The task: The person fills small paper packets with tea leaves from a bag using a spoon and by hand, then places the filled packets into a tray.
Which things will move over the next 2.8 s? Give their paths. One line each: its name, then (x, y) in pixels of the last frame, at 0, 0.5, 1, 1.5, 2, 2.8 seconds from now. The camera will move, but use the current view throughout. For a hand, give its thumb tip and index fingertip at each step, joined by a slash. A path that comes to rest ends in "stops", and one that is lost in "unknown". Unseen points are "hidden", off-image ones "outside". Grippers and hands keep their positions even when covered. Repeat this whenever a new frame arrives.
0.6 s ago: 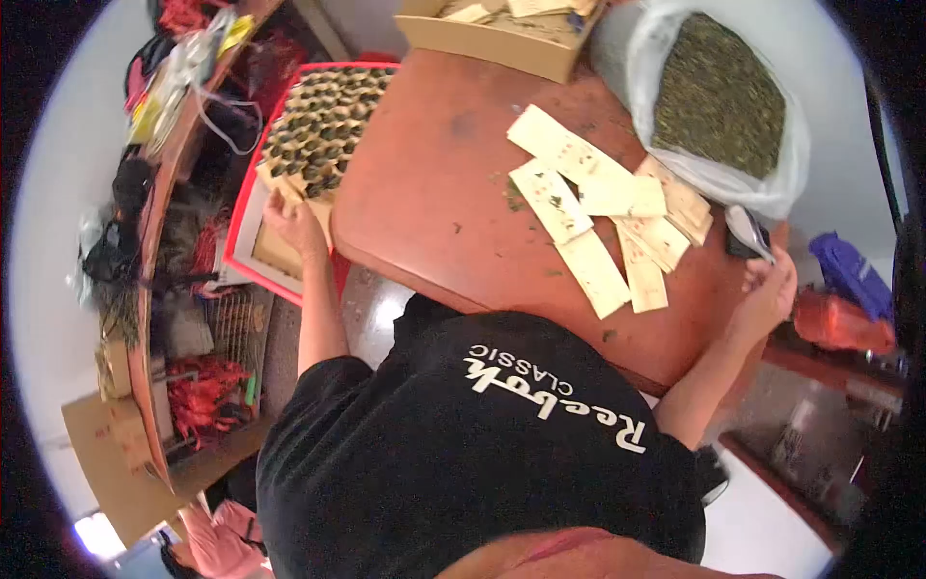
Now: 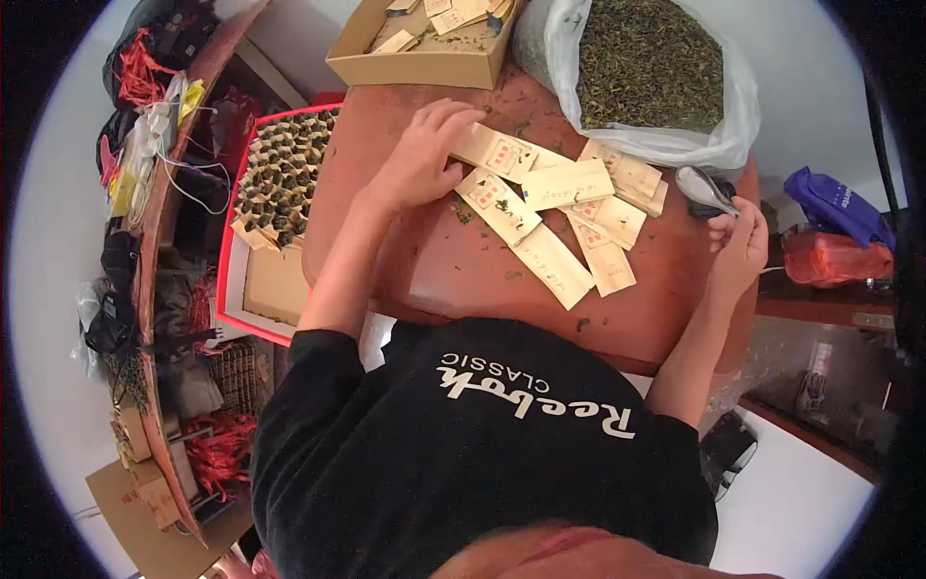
metal spoon: (703, 191) (699, 191) (701, 190) (704, 189) (647, 164) (641, 171)
tan paper packet: (489, 149) (457, 137) (460, 118) (482, 116) (560, 147) (568, 162)
left hand: (454, 158)/(478, 114) (435, 154)/(441, 104) (469, 136)/(486, 75) (486, 143)/(481, 93) (559, 173)/(576, 116) (576, 187)/(574, 142)

